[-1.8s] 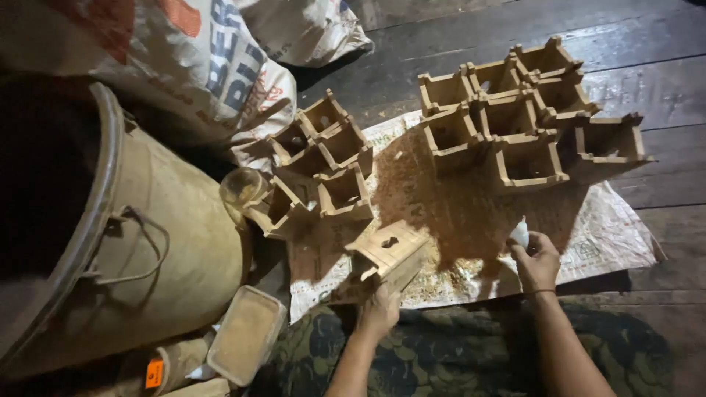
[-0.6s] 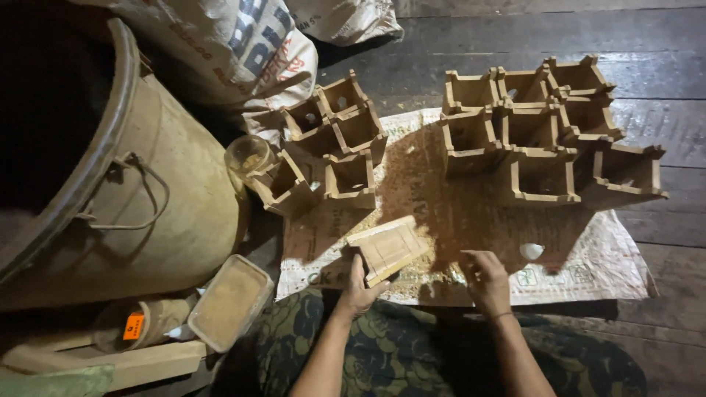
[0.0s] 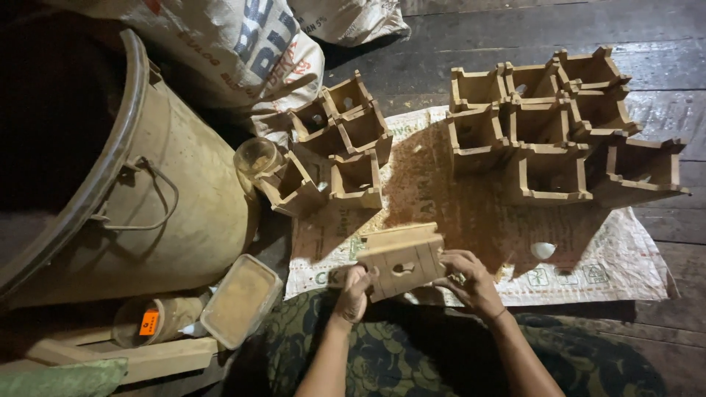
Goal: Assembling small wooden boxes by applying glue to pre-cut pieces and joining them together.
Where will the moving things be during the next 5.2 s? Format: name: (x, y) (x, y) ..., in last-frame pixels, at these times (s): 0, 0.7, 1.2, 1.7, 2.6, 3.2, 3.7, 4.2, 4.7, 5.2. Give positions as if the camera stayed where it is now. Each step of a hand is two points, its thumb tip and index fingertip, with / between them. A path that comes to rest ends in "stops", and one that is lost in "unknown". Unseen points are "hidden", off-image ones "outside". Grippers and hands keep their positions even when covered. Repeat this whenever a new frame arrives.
small wooden box: (402, 262) (414, 272) (402, 266) (397, 251) (405, 252) stops
left hand: (373, 266)/(366, 282) (386, 280)/(379, 272) (372, 245)/(390, 249) (372, 258)/(375, 253) (381, 255)/(382, 260) (386, 252)/(384, 261) (383, 253)/(383, 259) (388, 252)/(387, 259) (389, 251)/(386, 260) (387, 251)/(385, 254)
right hand: (434, 283)/(439, 266) (462, 247)/(449, 272) (426, 288)/(423, 281) (489, 264)/(474, 254) (437, 269)/(444, 254) (435, 267)/(441, 253) (439, 262)/(446, 242) (437, 267)/(447, 242) (436, 268)/(451, 243) (483, 268)/(482, 250)

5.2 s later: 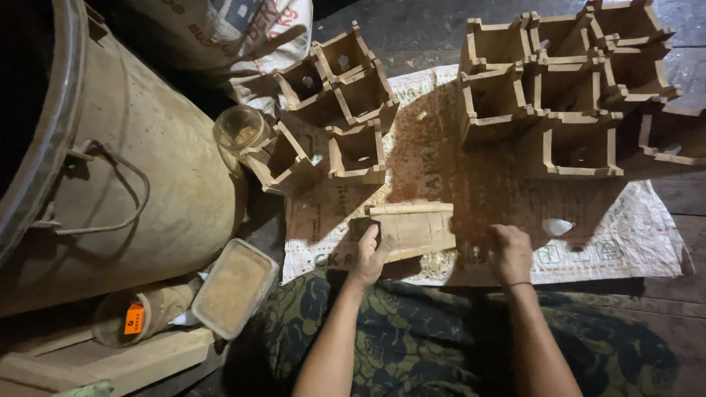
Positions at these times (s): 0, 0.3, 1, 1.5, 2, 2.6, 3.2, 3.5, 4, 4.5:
left hand: (391, 235)/(387, 237) (410, 264)/(376, 221) (403, 260)/(378, 219) (404, 260)/(379, 217) (405, 259)/(381, 217) (408, 261)/(384, 218) (402, 261)/(381, 220) (404, 259)/(380, 220) (404, 257)/(386, 214) (396, 254)/(382, 220)
right hand: (487, 245)/(487, 227) (508, 246)/(494, 232) (429, 246)/(437, 237) (425, 242)/(456, 218) (417, 241)/(450, 214) (428, 229)/(436, 217) (481, 245)/(486, 245) (441, 236)/(447, 246) (397, 266)/(398, 250) (393, 270)/(393, 249)

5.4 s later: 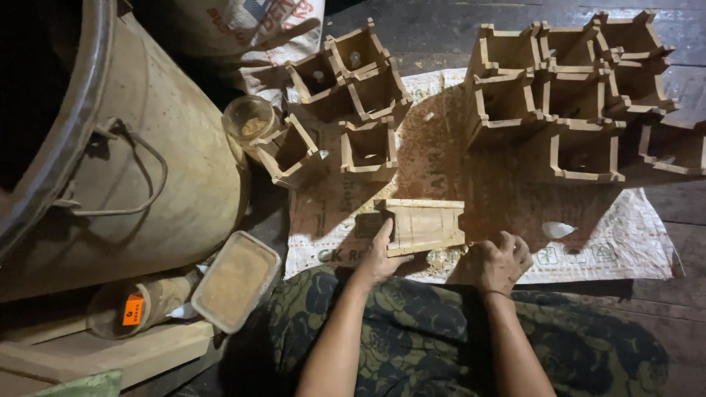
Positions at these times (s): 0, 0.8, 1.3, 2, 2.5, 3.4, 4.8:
left hand: (411, 259)/(385, 218) (393, 254)/(391, 218) (397, 245)/(394, 218) (393, 252)/(395, 214) (394, 253)/(392, 216) stops
right hand: (474, 251)/(481, 247) (417, 261)/(405, 243) (402, 263)/(393, 244) (418, 263)/(398, 254) (433, 266)/(407, 250) (454, 240)/(461, 227) (488, 250)/(486, 242)

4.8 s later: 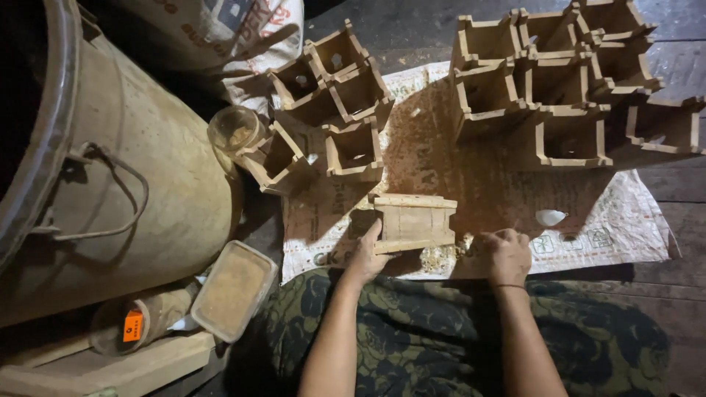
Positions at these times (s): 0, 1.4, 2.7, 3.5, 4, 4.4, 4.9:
right hand: (484, 245)/(482, 236) (478, 230)/(477, 227) (475, 247)/(475, 240) (473, 234)/(474, 238) (419, 256)/(405, 246) (421, 260)/(405, 250) (428, 256)/(415, 242)

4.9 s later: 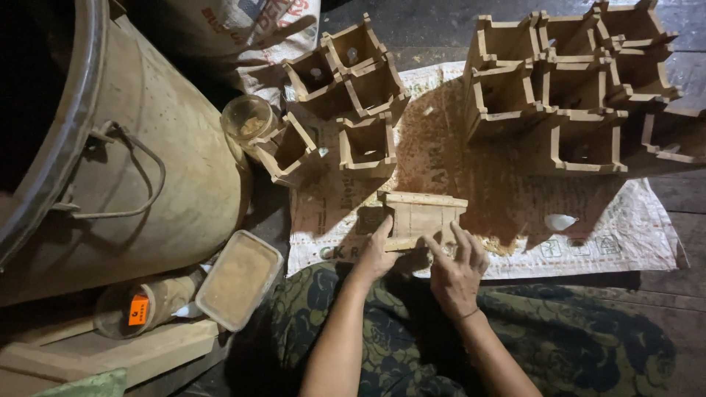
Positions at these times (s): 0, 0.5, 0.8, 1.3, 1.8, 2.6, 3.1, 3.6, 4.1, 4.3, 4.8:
right hand: (436, 255)/(425, 240) (428, 257)/(409, 251) (428, 256)/(408, 251) (469, 256)/(448, 245) (461, 257)/(440, 242) (425, 260)/(404, 246) (480, 255)/(484, 252) (424, 241)/(424, 245) (416, 261)/(398, 253) (450, 249)/(443, 248) (478, 235)/(481, 223)

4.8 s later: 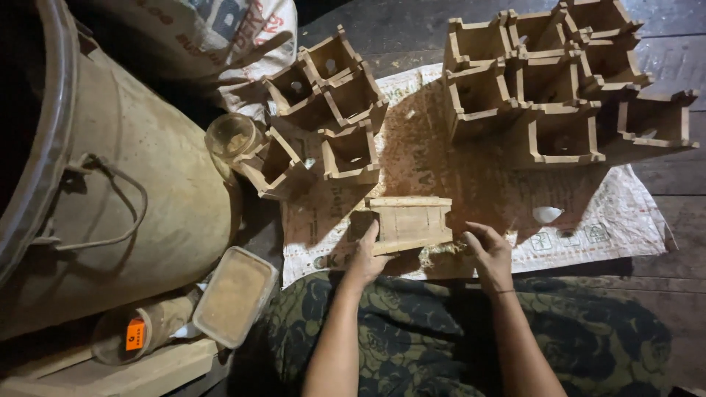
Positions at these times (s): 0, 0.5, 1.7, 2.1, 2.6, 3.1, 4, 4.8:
small white glue bottle: (547, 214) (547, 214) (547, 214) (543, 218) (424, 257) (425, 263) (399, 269) (385, 270)
right hand: (467, 233)/(469, 221) (466, 227)/(470, 207) (531, 231)/(570, 220) (534, 216)/(547, 209) (421, 264)/(429, 252) (424, 274)/(431, 256) (405, 272)/(408, 260) (393, 271)/(392, 262)

